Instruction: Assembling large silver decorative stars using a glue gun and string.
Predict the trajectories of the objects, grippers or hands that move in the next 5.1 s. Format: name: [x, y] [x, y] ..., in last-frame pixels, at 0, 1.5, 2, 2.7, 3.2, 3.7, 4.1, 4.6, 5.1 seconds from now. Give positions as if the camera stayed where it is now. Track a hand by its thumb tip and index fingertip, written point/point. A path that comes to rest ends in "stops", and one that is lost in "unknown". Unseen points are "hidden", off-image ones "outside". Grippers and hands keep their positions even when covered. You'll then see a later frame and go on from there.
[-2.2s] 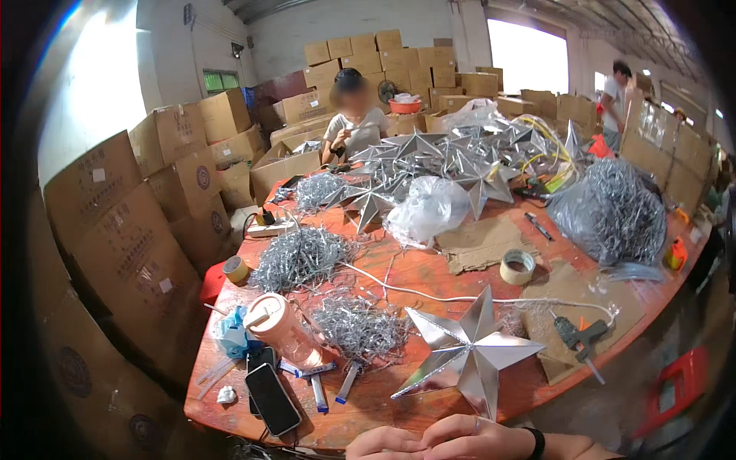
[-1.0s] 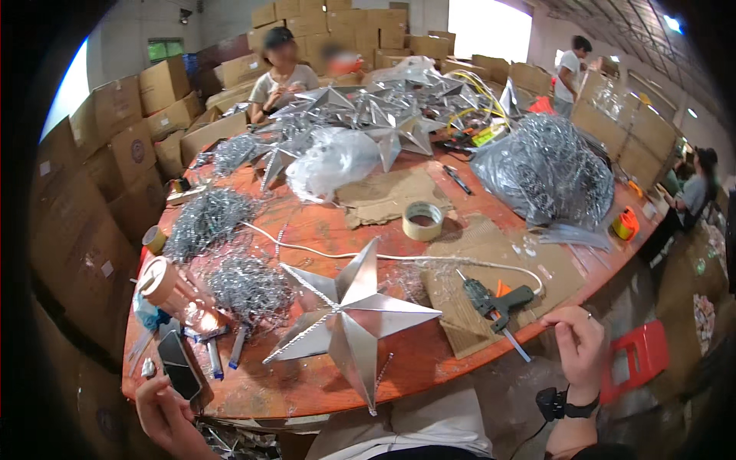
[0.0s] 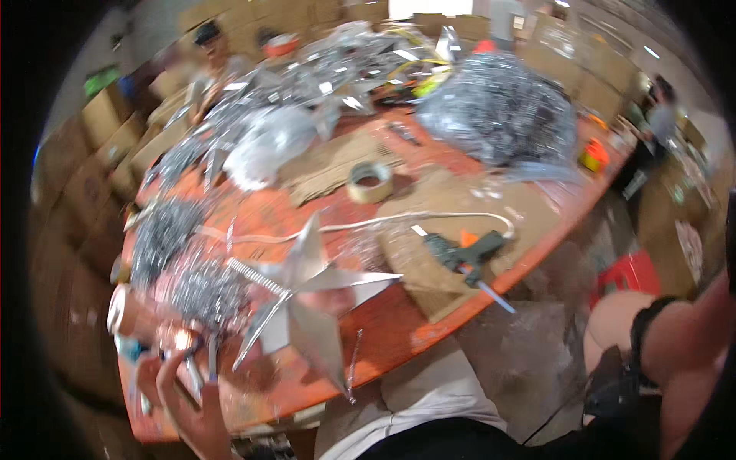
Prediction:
large silver star: [287, 294] [287, 294] [287, 294] [270, 301] [270, 300] [273, 300] stops
dark green hot glue gun: [459, 254] [443, 271] [400, 221] [327, 307] [340, 316] [350, 340] [358, 367] [376, 395] [316, 319]
left hand: [208, 381]/[173, 356] [243, 366]/[222, 347] [264, 373]/[235, 353] [247, 390]/[221, 355] [240, 380]/[222, 351] [236, 375]/[223, 349] stops
right hand: [692, 342]/[710, 298] [480, 272]/[452, 259] [405, 255]/[418, 209] [362, 371]/[379, 294] [380, 380]/[400, 299] [397, 394]/[398, 321] [401, 391]/[409, 349] [415, 408]/[433, 371] [353, 335]/[382, 308]

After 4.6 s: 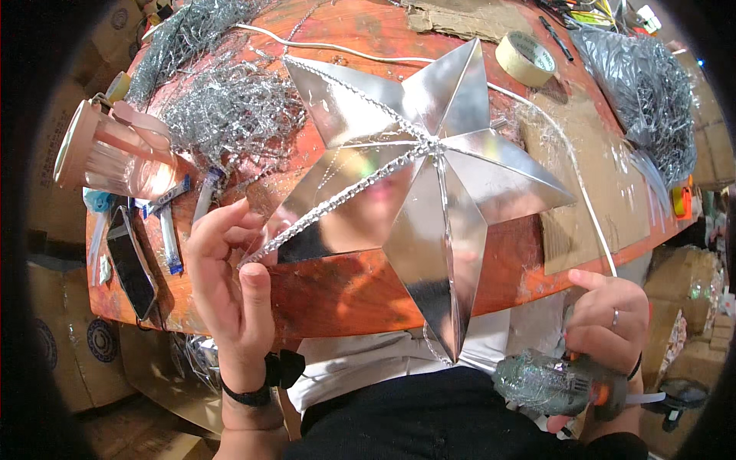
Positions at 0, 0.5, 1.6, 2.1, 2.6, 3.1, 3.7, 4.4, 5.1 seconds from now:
large silver star: [435, 146] [432, 151] [430, 157] [428, 159] [425, 160] [419, 161] [412, 162] [442, 146] [440, 145]
dark green hot glue gun: [554, 385] [607, 281] [599, 240] [603, 248] [617, 253] [618, 254] [627, 261] [594, 217] [594, 217]
left hand: [253, 267]/[232, 199] [253, 268]/[238, 206] [252, 277]/[240, 216] [257, 270]/[246, 213] [258, 269]/[251, 217] [258, 266]/[252, 217] [255, 266]/[251, 213] [389, 258]/[404, 60] [395, 242]/[431, 85]
right hand: [536, 387]/[574, 347] [589, 296]/[605, 260] [584, 320]/[605, 227] [576, 326]/[605, 240] [608, 310]/[616, 246] [613, 313]/[609, 248] [623, 299]/[618, 256] [461, 328]/[431, 407] [472, 252]/[476, 231]

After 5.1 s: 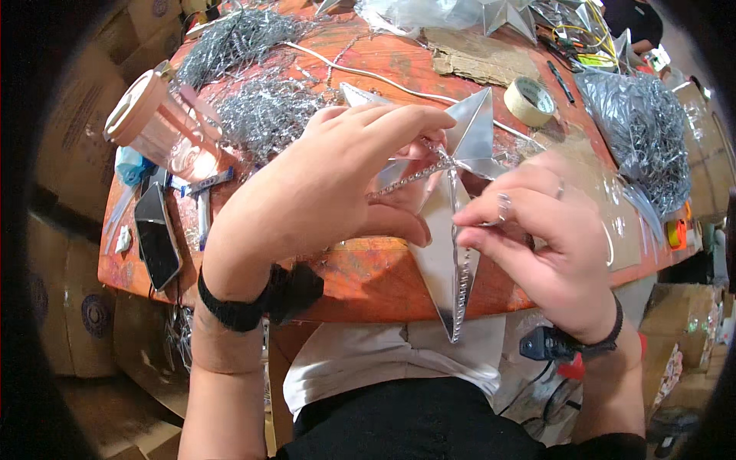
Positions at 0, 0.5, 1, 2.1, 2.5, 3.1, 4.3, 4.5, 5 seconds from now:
large silver star: [451, 164] [451, 167] [450, 168] [453, 166] [444, 174] [442, 181] [442, 158] stops
left hand: [412, 237]/[448, 122] [411, 245]/[440, 135] [414, 245]/[442, 133] [421, 239]/[448, 124] [404, 210]/[460, 87] [406, 219]/[482, 114] [374, 203]/[483, 102] [382, 201]/[497, 105] [385, 207]/[473, 111]
right hand: [470, 243]/[473, 225] [465, 220]/[471, 203] [470, 184]/[485, 174] [486, 179]/[472, 140] [613, 214]/[617, 217] [618, 244]/[623, 241] [442, 327]/[397, 385] [442, 347]/[427, 370] [469, 244]/[478, 227]

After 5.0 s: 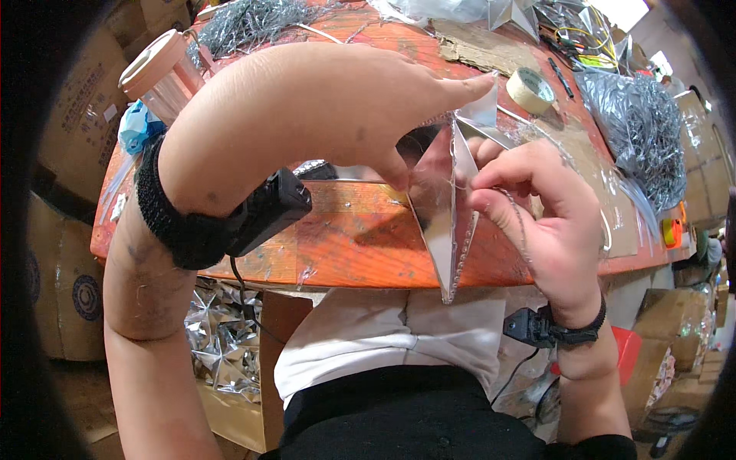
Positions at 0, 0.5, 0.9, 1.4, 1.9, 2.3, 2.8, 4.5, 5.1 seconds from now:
large silver star: [452, 120] [455, 122] [455, 122] [455, 122] [459, 123] [459, 122] [451, 124] [450, 100] [450, 100]
left hand: [393, 168]/[481, 82] [387, 167]/[477, 83] [388, 170]/[484, 84] [386, 163]/[477, 79] [397, 169]/[475, 77] [397, 166]/[478, 71] [391, 183]/[472, 68] [454, 246]/[497, 234] [443, 247]/[502, 239]
right hand: [478, 202]/[488, 185] [485, 191]/[481, 172] [477, 149]/[483, 138] [477, 136]/[471, 118] [516, 143]/[504, 121] [497, 158]/[481, 130] [497, 148]/[477, 121] [519, 381]/[515, 248] [487, 387]/[501, 271]

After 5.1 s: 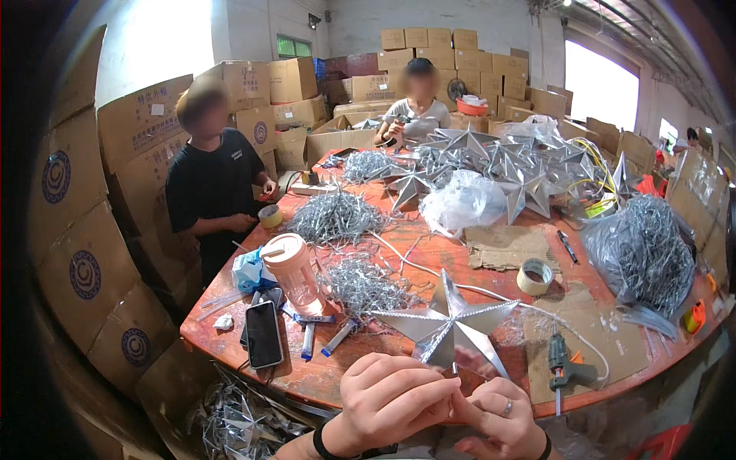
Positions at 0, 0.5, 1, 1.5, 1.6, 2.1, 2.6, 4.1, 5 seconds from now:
left hand: [438, 387]/[454, 381] [449, 397]/[463, 382] [449, 406]/[460, 394] [440, 380]/[442, 371] [451, 391]/[456, 382] [457, 407]/[461, 388] [481, 431]/[474, 416] [428, 450]/[409, 446] [374, 405]/[374, 393]
right hand: [454, 449]/[454, 393] [473, 440]/[473, 391] [490, 444]/[475, 403] [482, 446]/[478, 419] [479, 421]/[482, 405] [476, 444]/[471, 406] [481, 427]/[489, 419] [522, 366]/[538, 344] [490, 396]/[498, 367]

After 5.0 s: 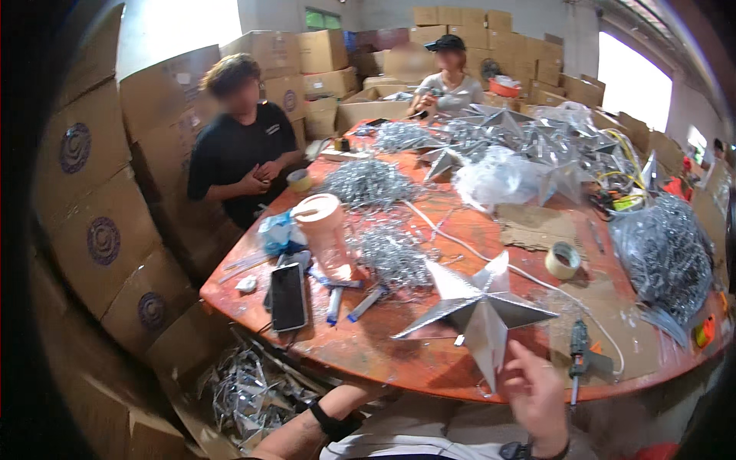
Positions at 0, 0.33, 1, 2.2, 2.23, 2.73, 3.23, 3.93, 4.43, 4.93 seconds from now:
dark green hot glue gun: [583, 351] [583, 351] [583, 351] [522, 316] [523, 316] [524, 333] [532, 364] [535, 407] [535, 420] [582, 362]
left hand: [390, 379]/[391, 367] [375, 423]/[376, 418] [363, 350]/[351, 335] [391, 345]/[371, 318] [390, 346]/[370, 319] [388, 347]/[371, 322] [383, 350]/[366, 324] [383, 345]/[366, 318] [383, 340]/[368, 315] [382, 336]/[361, 308]
right hand: [512, 378]/[522, 349] [590, 367]/[611, 350] [590, 385]/[603, 352] [509, 375]/[545, 335] [509, 375]/[546, 335] [511, 388]/[547, 342] [512, 407]/[553, 370] [547, 416]/[555, 400] [551, 428]/[552, 402] [600, 373]/[609, 348]

